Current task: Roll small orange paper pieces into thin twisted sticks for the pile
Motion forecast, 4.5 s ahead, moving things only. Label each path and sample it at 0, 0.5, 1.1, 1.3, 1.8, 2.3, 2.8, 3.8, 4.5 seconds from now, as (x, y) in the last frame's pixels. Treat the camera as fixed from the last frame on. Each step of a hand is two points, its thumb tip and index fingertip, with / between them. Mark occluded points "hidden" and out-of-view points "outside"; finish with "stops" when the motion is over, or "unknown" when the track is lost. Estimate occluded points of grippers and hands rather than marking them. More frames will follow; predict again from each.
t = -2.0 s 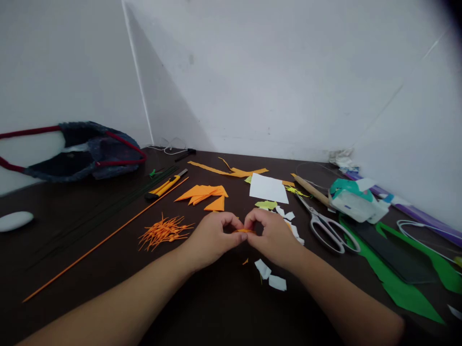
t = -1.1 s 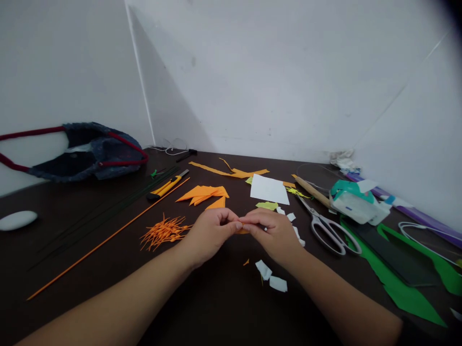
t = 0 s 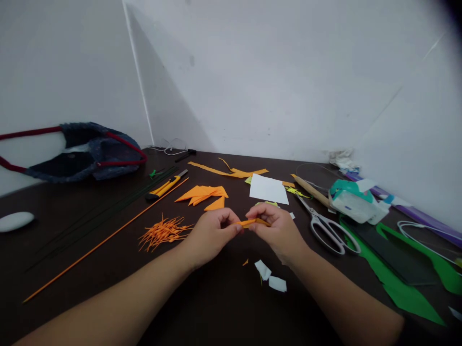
small orange paper piece: (249, 223) (244, 225) (246, 222) (242, 219) (247, 225) (245, 224) (241, 228) (237, 224) (234, 228)
left hand: (242, 227)/(240, 231) (242, 227)/(240, 231) (241, 222)/(236, 229) (234, 212)/(230, 224) (241, 227)/(239, 229) (240, 226)/(239, 226) (243, 227)/(243, 240) (242, 228)/(239, 232) (241, 231)/(236, 231)
right hand: (253, 226)/(249, 218) (245, 227)/(243, 225) (250, 225)/(249, 224) (251, 223)/(251, 220) (248, 229)/(247, 226) (245, 231)/(242, 224) (249, 228)/(242, 233) (246, 226)/(242, 225) (244, 229)/(242, 228)

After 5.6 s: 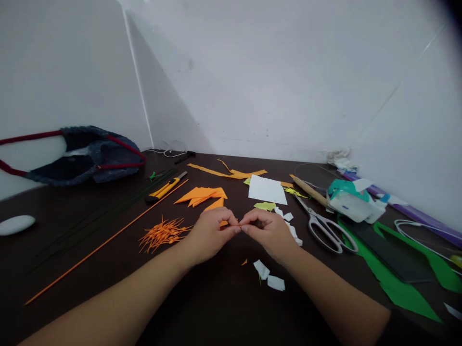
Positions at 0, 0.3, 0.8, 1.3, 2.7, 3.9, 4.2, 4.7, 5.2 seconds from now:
small orange paper piece: (234, 224) (234, 220) (242, 223) (237, 223) (237, 226) (243, 226) (245, 221) (243, 225) (239, 226)
left hand: (238, 228)/(236, 232) (237, 225)/(232, 228) (245, 226)/(238, 231) (238, 224)/(233, 230) (238, 226)/(235, 233) (245, 230)/(240, 235) (246, 227)/(244, 237) (248, 232)/(238, 234) (247, 234)/(232, 234)
right hand: (245, 227)/(242, 227) (250, 219)/(248, 216) (244, 223)/(241, 218) (242, 220)/(239, 217) (242, 222)/(238, 220) (244, 214)/(252, 225) (265, 200)/(253, 216) (247, 218)/(245, 219) (245, 217)/(243, 217)

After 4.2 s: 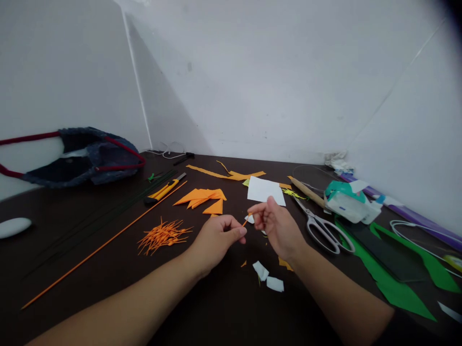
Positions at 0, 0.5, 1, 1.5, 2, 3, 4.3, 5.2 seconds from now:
small orange paper piece: (245, 223) (242, 227) (239, 228) (240, 239) (240, 225) (234, 245) (246, 229) (249, 230)
left hand: (245, 229)/(244, 239) (247, 233)/(237, 236) (246, 236)/(232, 235) (245, 221)/(251, 236) (244, 229)/(236, 234) (246, 227)/(239, 233) (250, 233)/(241, 236) (251, 235)/(250, 243)
right hand: (264, 202)/(252, 217) (247, 219)/(244, 220) (244, 219)/(242, 219) (249, 216)/(244, 217) (246, 218)/(242, 217) (247, 217)/(242, 217) (245, 214)/(254, 224) (249, 215)/(251, 220)

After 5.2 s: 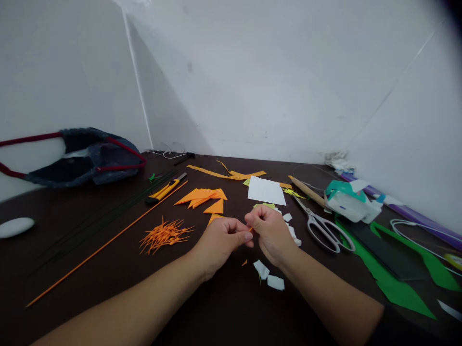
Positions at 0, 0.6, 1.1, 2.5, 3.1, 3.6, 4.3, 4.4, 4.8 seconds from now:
left hand: (252, 234)/(252, 242) (253, 233)/(249, 245) (252, 232)/(249, 246) (244, 233)/(242, 245) (246, 227)/(249, 242) (251, 233)/(252, 249) stops
right hand: (250, 215)/(252, 219) (245, 221)/(256, 227) (252, 220)/(250, 227) (248, 222)/(256, 233) (251, 219)/(244, 219) (246, 218)/(259, 229) (246, 216)/(257, 228) (247, 216)/(251, 225) (248, 215)/(259, 226)

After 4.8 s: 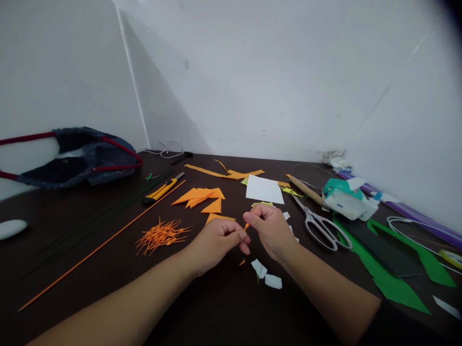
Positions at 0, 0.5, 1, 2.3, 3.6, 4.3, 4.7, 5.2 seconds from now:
left hand: (245, 233)/(250, 246) (244, 232)/(249, 245) (243, 233)/(247, 245) (243, 226)/(243, 232) (243, 230)/(239, 239) (245, 231)/(238, 238) (243, 231)/(236, 239) (234, 223)/(231, 232)
right hand: (244, 214)/(256, 225) (245, 213)/(255, 224) (245, 209)/(262, 222) (255, 205)/(246, 207) (245, 212)/(254, 226) (244, 220)/(243, 219) (243, 218)/(249, 222) (243, 213)/(246, 220)

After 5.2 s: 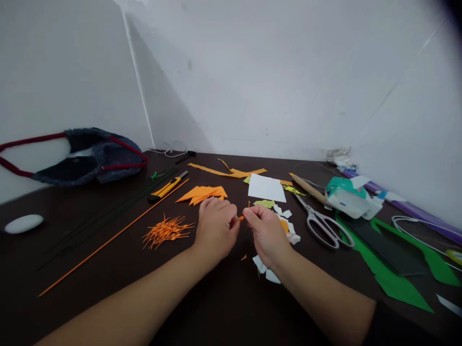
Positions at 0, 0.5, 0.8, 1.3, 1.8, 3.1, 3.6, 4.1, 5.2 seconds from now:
small orange paper piece: (242, 218) (243, 221) (241, 227) (242, 222) (243, 219) (236, 239) (243, 226) (229, 228) (243, 224)
left hand: (236, 219)/(233, 228) (250, 230)/(239, 217) (245, 216)/(251, 228) (247, 228)/(235, 227) (247, 223)/(241, 230) (250, 228)/(244, 229) (244, 224)/(241, 231) (238, 212)/(236, 219) (243, 228)/(238, 234)
right hand: (245, 210)/(247, 217) (252, 206)/(254, 211) (249, 211)/(250, 215) (245, 214)/(245, 217) (246, 216)/(246, 216) (254, 220)/(250, 223) (251, 225)/(248, 227) (250, 214)/(250, 219) (249, 212)/(252, 219)

